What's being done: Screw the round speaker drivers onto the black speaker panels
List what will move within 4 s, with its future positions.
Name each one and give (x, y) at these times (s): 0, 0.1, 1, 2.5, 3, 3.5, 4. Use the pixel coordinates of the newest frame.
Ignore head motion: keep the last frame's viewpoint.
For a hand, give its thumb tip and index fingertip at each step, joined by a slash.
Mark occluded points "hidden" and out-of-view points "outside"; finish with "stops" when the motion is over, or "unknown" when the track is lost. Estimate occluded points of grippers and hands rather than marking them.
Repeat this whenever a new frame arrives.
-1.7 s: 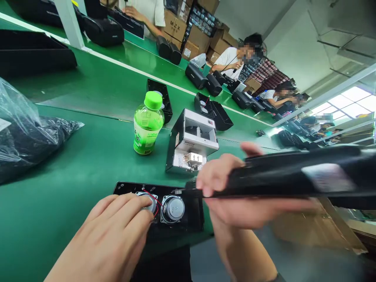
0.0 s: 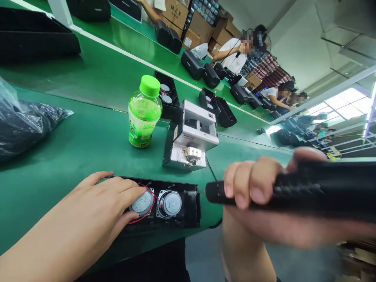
black electric screwdriver: (305, 190) hidden hidden hidden hidden (207, 266) (187, 271)
black speaker panel with two drivers: (153, 204) (153, 204) (161, 206) (164, 206) (154, 210) (152, 206) (152, 205)
left hand: (129, 205)/(143, 199) (130, 205)/(145, 200) (157, 209)/(147, 221) (171, 173)/(171, 177) (142, 200)/(147, 200) (138, 206)/(147, 197) (139, 207)/(146, 199)

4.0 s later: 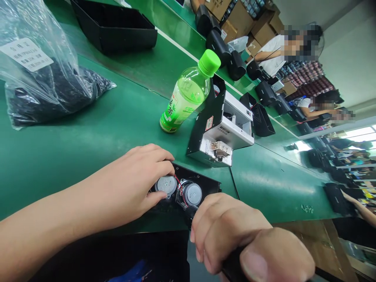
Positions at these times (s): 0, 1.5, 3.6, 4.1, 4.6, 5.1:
black electric screwdriver: (241, 266) hidden (329, 152) (311, 145) (289, 168) hidden
left hand: (161, 188)/(169, 182) (150, 182)/(169, 179) unknown
right hand: (243, 258)/outside (352, 260)/(305, 209) (303, 142)/(263, 143) (315, 137)/(242, 141) (309, 192)/(209, 153) unknown

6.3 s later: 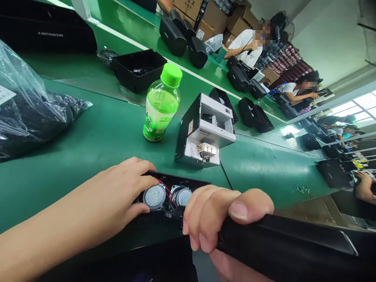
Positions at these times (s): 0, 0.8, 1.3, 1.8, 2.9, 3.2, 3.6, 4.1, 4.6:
black electric screwdriver: (288, 247) hidden hidden hidden hidden (228, 141) (224, 139) (219, 141) (210, 172)
left hand: (145, 201)/(157, 192) (146, 202)/(157, 197) (144, 204)/(154, 198) (139, 199)/(156, 191) (143, 226)/(144, 164) (145, 229)/(147, 165) (145, 228)/(148, 164) (147, 228)/(149, 165) (150, 229)/(151, 164)
right hand: (258, 222)/(230, 221) (216, 229)/(184, 229) unknown

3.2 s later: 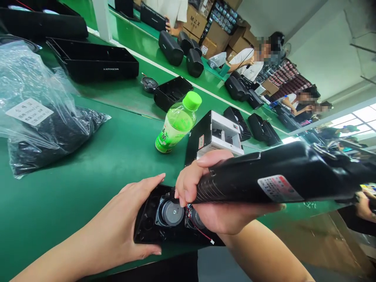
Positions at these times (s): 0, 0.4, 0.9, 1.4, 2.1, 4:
black electric screwdriver: (258, 174) (256, 173) (253, 175) (247, 202) (255, 172) hidden
left hand: (154, 242)/(160, 177) (154, 241)/(161, 177) (156, 242)/(162, 177) (159, 242)/(164, 176) (158, 244)/(163, 176) (165, 233)/(168, 186)
right hand: (317, 214)/(205, 166) (313, 212)/(203, 165) (301, 215)/(193, 166) unknown

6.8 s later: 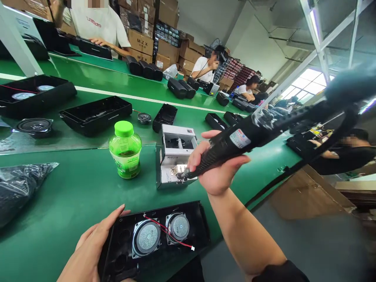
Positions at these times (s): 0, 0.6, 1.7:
black electric screwdriver: (232, 143) hidden outside
black speaker panel with two drivers: hidden (159, 238) (150, 240)

